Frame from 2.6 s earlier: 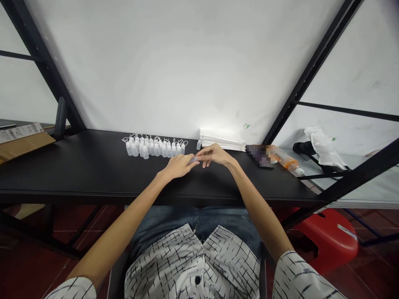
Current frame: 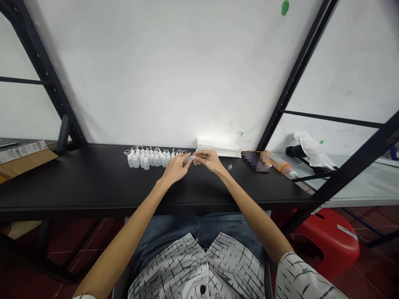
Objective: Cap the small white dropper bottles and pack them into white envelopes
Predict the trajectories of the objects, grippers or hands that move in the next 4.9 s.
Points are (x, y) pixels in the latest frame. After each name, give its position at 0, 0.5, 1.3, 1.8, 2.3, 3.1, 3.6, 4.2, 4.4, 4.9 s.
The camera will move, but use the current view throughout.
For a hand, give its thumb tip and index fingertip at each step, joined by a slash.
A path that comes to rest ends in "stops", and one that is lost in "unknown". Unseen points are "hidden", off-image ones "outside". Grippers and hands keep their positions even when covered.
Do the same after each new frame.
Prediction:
small translucent dropper bottle: (189, 159) (189, 162) (191, 160) (190, 156) (185, 157) (186, 157) (186, 156) (189, 161) (191, 162) (190, 168)
left hand: (191, 161)/(193, 156) (190, 162)/(194, 162) (190, 162)/(195, 160) (195, 155)/(196, 153) (192, 153)/(189, 156) (195, 155)/(196, 150) (194, 154)/(194, 152) (195, 157)/(195, 157) (197, 164)/(196, 160) (192, 171)/(194, 167)
right hand: (194, 158)/(193, 156) (193, 161)/(193, 160) (195, 160)/(196, 159) (205, 146)/(200, 149) (218, 154)/(216, 154) (212, 163)/(212, 162) (200, 162)/(199, 158) (200, 167)/(199, 166) (203, 163)/(200, 161) (197, 162)/(197, 160)

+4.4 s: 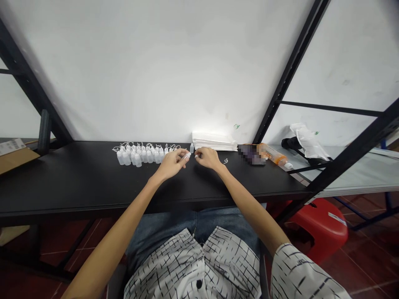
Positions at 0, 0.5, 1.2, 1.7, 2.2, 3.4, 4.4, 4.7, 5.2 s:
small white nozzle cap: (198, 155) (192, 155) stops
thin white cap tether: hidden hidden hidden (185, 151) (183, 148) (185, 149) (188, 148) (190, 149) (194, 151)
left hand: (190, 159)/(190, 155) (186, 167)/(189, 162) (188, 165)/(188, 160) (189, 165)/(189, 160) (186, 162)/(188, 158) (187, 160)/(189, 157) (189, 159)/(187, 143) (188, 157)/(187, 146) (191, 158)/(188, 164)
right hand: (198, 158)/(195, 156) (191, 157)/(191, 155) (189, 160)/(189, 158) (186, 153)/(195, 163) (188, 159)/(191, 158) (186, 155)/(191, 160) (190, 154)/(194, 159) (191, 153)/(193, 156) (192, 157)/(193, 159)

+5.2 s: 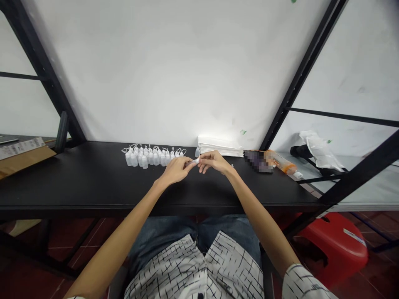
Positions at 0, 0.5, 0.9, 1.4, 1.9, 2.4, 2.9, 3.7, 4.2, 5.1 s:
left hand: (196, 162)/(193, 168) (194, 168)/(191, 169) (193, 165)/(194, 162) (193, 167)/(193, 167) (190, 162)/(189, 158) (189, 163)/(195, 154) (195, 159)/(197, 161) (195, 161)/(196, 163) (195, 166)/(196, 168) (193, 165)/(194, 169)
right hand: (197, 161)/(198, 163) (197, 165)/(200, 168) (196, 161)/(199, 165) (196, 164)/(199, 168) (200, 156)/(200, 155) (200, 156)/(199, 156) (200, 158)/(196, 150) (199, 160)/(196, 152) (200, 166)/(195, 161) (197, 164)/(193, 159)

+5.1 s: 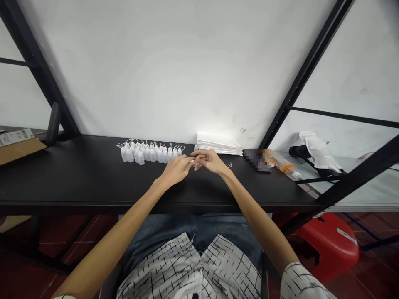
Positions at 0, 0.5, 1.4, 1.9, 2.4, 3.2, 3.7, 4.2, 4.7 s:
small translucent dropper bottle: (188, 163) (185, 160) (167, 155) (146, 158) stops
small translucent dropper bottle: (196, 148) (196, 148) (196, 148) (196, 148) (196, 148) (196, 148) (196, 148) (195, 148) (183, 158)
small white nozzle cap: (192, 161) (190, 159) (167, 148) (145, 150) (145, 150) hidden hidden hidden hidden
left hand: (191, 163)/(192, 166) (191, 159)/(192, 156) (159, 136)/(163, 140) (119, 125)/(128, 133) (126, 131)/(135, 138) (142, 134)/(149, 141) (147, 135)/(153, 142) (159, 138)/(162, 146) (188, 162)/(187, 155)
right hand: (196, 161)/(191, 156) (195, 157)/(193, 152) (172, 150)/(170, 151) (152, 149)/(149, 152) (149, 146)/(149, 148) (201, 123)/(198, 125) (198, 138)/(197, 138) (197, 142)/(196, 143) (185, 151)/(187, 152)

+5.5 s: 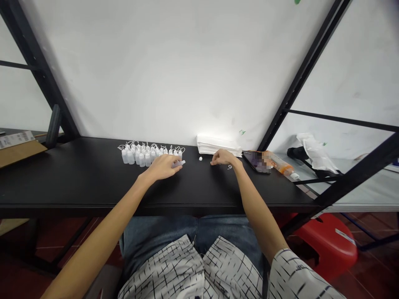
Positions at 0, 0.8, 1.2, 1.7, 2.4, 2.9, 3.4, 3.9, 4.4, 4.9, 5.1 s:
thin white cap tether: (213, 164) (189, 163) (189, 164) (187, 163) (187, 164) (186, 167) (188, 168) (186, 163) stops
left hand: (181, 166)/(181, 163) (184, 166)/(185, 164) (184, 166)/(185, 164) (184, 161)/(183, 167) (182, 154)/(184, 160) (183, 156)/(183, 164) (185, 155)/(184, 164) (185, 156)/(186, 160) (186, 161)/(187, 164) stops
right hand: (212, 165)/(214, 164) (188, 160)/(188, 163) (188, 162)/(188, 162) (187, 163)/(185, 160) (186, 161)/(180, 156) (187, 162)/(182, 160) (184, 164)/(182, 162) (183, 160)/(184, 159) (184, 159)/(187, 158) (187, 161)/(191, 160) (188, 161)/(191, 159)

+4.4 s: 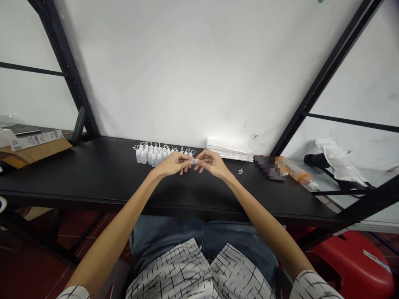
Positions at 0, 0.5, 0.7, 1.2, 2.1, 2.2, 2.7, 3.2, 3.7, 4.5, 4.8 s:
left hand: (196, 163)/(197, 166) (196, 166)/(198, 168) (196, 165)/(199, 165) (198, 158)/(200, 156) (198, 163)/(199, 157) (197, 165)/(199, 159) (199, 168)/(200, 166) (201, 170)/(202, 167) (200, 162)/(202, 162) (197, 163)/(198, 161) (198, 163)/(199, 160)

